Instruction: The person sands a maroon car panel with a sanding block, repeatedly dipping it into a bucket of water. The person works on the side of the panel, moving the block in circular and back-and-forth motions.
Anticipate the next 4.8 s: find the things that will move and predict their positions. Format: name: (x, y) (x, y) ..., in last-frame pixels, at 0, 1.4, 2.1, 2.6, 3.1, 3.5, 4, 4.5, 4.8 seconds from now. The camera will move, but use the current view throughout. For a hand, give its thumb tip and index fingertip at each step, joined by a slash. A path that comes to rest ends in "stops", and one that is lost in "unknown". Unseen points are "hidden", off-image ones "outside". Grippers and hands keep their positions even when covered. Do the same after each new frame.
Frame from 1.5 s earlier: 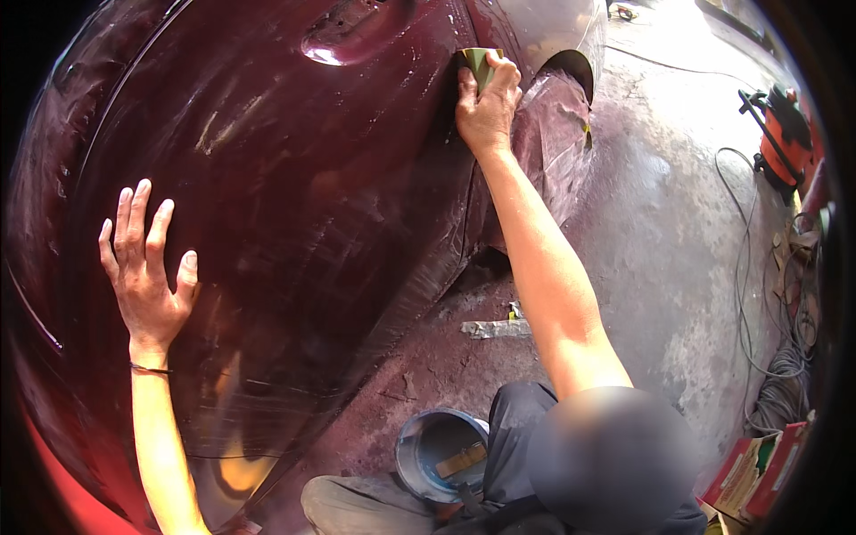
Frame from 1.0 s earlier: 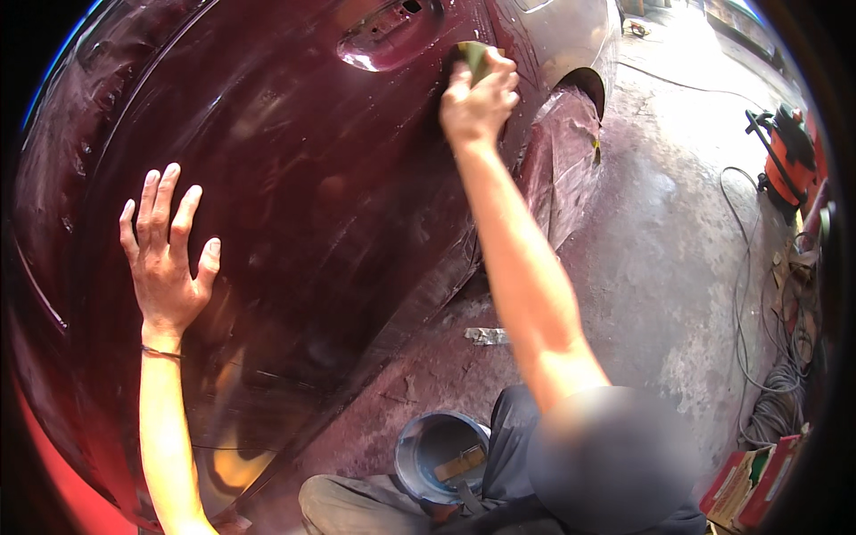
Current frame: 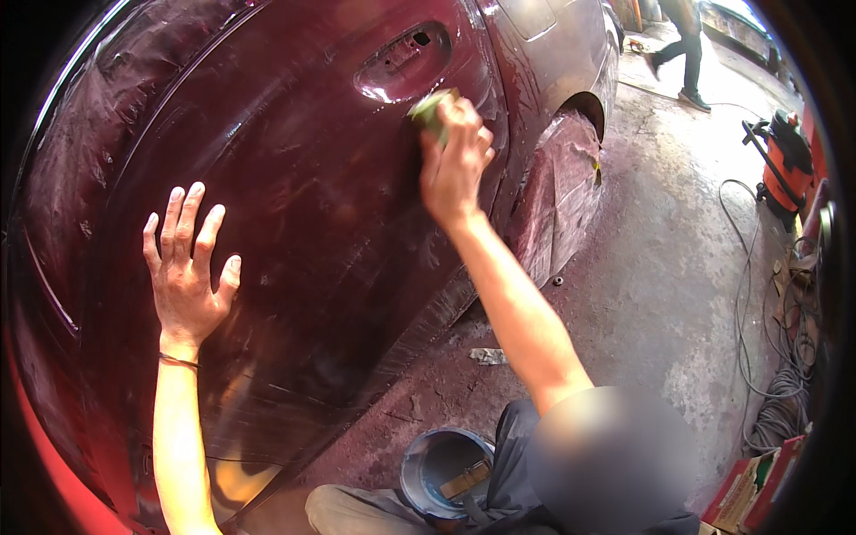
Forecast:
green sanding block with sandpaper: (432, 112) (499, 205) (362, 336) (293, 348) (319, 346) (363, 334) (373, 330) (391, 302) (479, 226)
left hand: (224, 254)/(218, 206) (231, 242)/(227, 194) (181, 280)/(182, 248) (191, 289)/(176, 240) (170, 274)/(171, 242) (165, 276)/(168, 242) (156, 279)/(159, 242) stops
right hand: (426, 135)/(441, 106) (482, 213)/(508, 194) (349, 342)/(371, 332) (286, 354)/(296, 345) (317, 351)/(325, 339) (352, 343)/(374, 333) (361, 339)/(382, 326) (378, 313)/(402, 299) (470, 234)/(491, 223)

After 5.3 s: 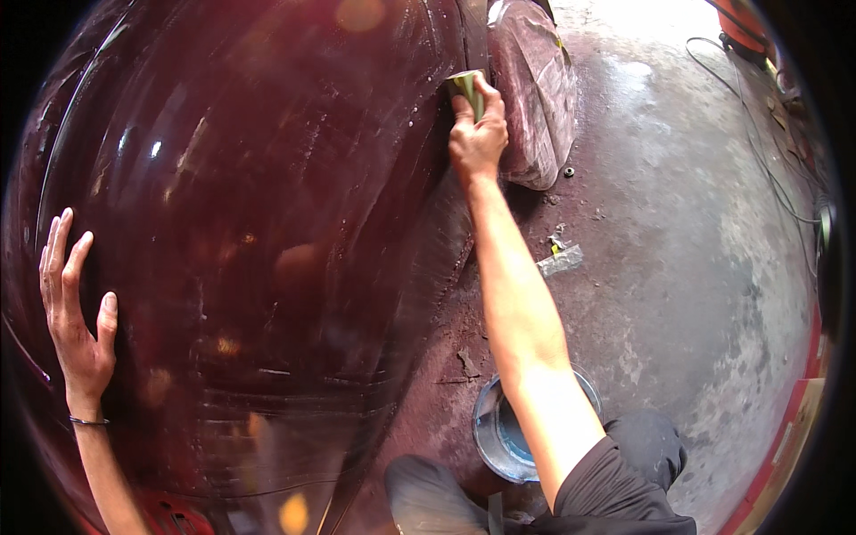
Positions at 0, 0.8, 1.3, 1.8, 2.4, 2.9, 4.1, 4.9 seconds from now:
green sanding block with sandpaper: (467, 91) (387, 158) (401, 158) (390, 230) (383, 247) (373, 206) (405, 203) (424, 160)
left hand: (96, 290)/(83, 231) (100, 297)/(82, 238) (97, 296)/(78, 237) (92, 292)/(81, 233) (99, 273)/(88, 222) (110, 262)/(97, 213) (99, 268)/(89, 219) (96, 284)/(84, 229)
right hand: (458, 98)/(475, 77) (378, 181)/(399, 141) (393, 182)/(412, 142) (383, 251)/(403, 217) (375, 263)/(399, 231) (354, 220)/(390, 188) (396, 217)/(418, 188) (417, 177)/(441, 149)

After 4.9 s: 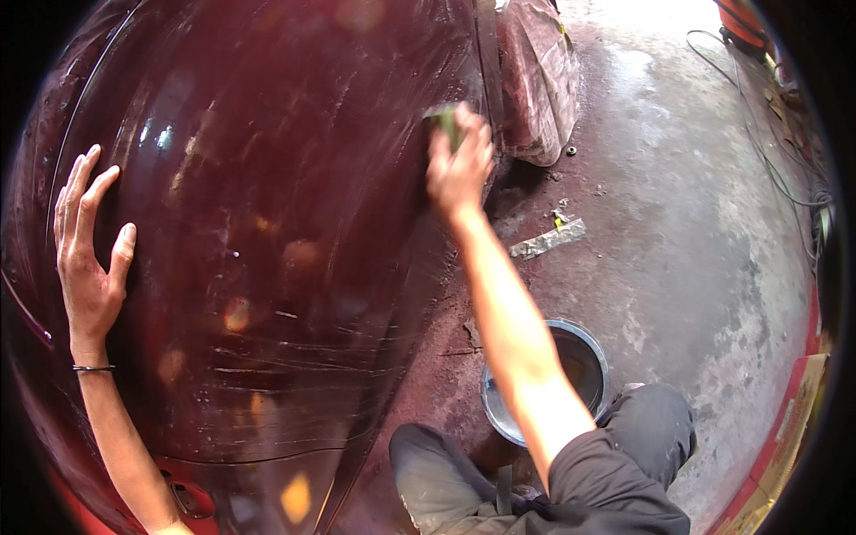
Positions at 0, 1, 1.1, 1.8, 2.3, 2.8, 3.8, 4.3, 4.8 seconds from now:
green sanding block with sandpaper: (445, 126) (265, 62) (284, 30) (175, 247) (209, 260) (236, 197) (305, 122) (252, 68) outside
left hand: (119, 222)/(115, 164) (112, 177)/(107, 140) (103, 174)/(98, 140) (108, 177)/(106, 143) (113, 171)/(104, 143) (120, 173)/(97, 137) (117, 193)/(95, 146) (112, 197)/(90, 149) (115, 190)/(93, 146)
right hand: (439, 142)/(461, 116) (264, 82)/(275, 37) (270, 42)/(298, 1) (202, 262)/(155, 240) (242, 277)/(188, 252) (268, 223)/(221, 193) (321, 149)/(301, 106) (271, 99)/(254, 51) outside

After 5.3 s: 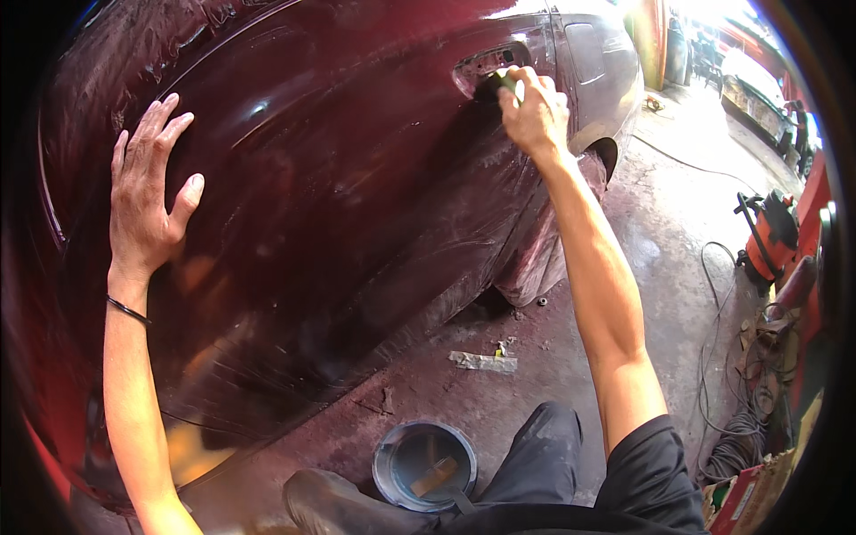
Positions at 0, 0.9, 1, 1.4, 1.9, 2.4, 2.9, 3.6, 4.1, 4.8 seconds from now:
green sanding block with sandpaper: (507, 84) (440, 130) (415, 149) (449, 152) (318, 118) (253, 152) (316, 168) (471, 139) (485, 139) (361, 258)
left hand: (189, 173)/(187, 113) (191, 172)/(185, 112) (192, 174)/(185, 113) (189, 175)/(183, 113) (189, 176)/(183, 117) (175, 146)/(188, 112) (201, 144)/(193, 101) (197, 148)/(194, 102) (195, 152)/(191, 105) (189, 165)/(181, 116)
right hand: (502, 93)/(508, 72) (423, 148)/(449, 117) (401, 163)/(426, 125) (437, 165)/(455, 128) (318, 145)/(323, 102) (255, 179)/(248, 145) (310, 192)/(319, 151) (454, 147)/(489, 133) (469, 140)/(507, 129) (349, 266)/(373, 239)

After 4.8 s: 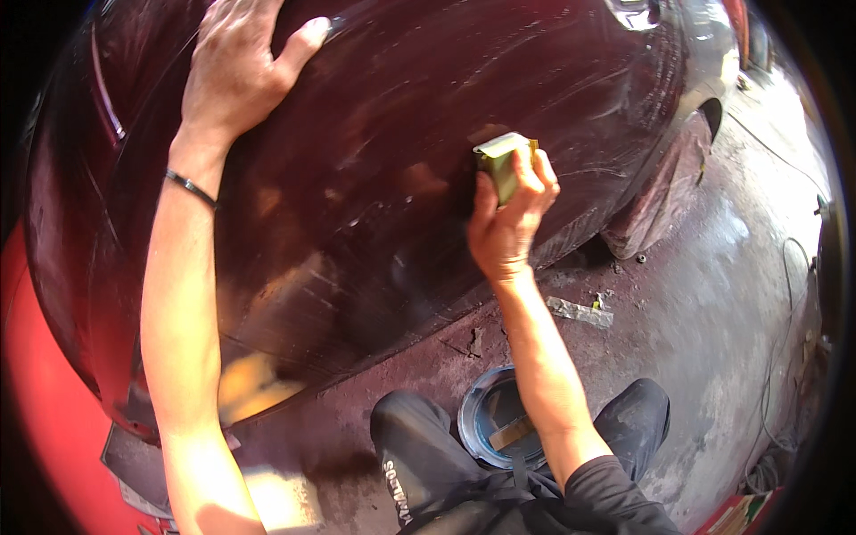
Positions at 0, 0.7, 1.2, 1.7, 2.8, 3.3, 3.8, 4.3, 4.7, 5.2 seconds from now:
green sanding block with sandpaper: (504, 163) (620, 106) (606, 123) (522, 352) (542, 379) (521, 391) (538, 377) (530, 378) stops
left hand: (311, 27)/outside (301, 18)/outside (291, 12)/outside (467, 361)/(471, 331) (519, 383)/(524, 372) (520, 391)/(527, 379) (486, 369)/(505, 353) (494, 371)/(512, 353) (501, 375)/(515, 353) (505, 374)/(519, 351)
right hand: (486, 172)/(523, 142) (605, 102)/(634, 99) (592, 123)/(623, 118) (511, 363)/(522, 339) (551, 361)/(539, 365) (522, 417)/(529, 375) (538, 394)/(548, 362) (526, 402)/(541, 362) (515, 405)/(535, 368) (519, 402)/(539, 363)

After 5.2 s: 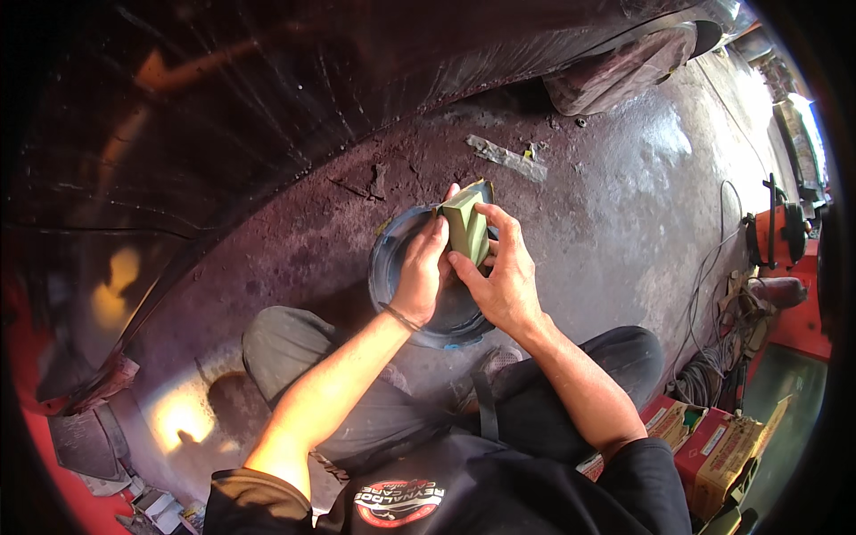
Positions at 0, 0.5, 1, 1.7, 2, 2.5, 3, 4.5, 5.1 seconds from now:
green sanding block with sandpaper: (465, 225) (468, 227) (464, 230) (470, 255) (470, 258) (538, 131) outside hidden hidden
left hand: (441, 217)/(455, 188) (446, 220)/(456, 192) (426, 214)/(457, 199) (458, 240)/(456, 221) (452, 245)/(452, 233) (420, 290)/(420, 284) unknown
right hand: (457, 258)/(485, 205) (457, 261)/(487, 210) (453, 264)/(481, 215) (459, 258)/(470, 237) (461, 258)/(470, 239) (446, 282)/(450, 264) unknown

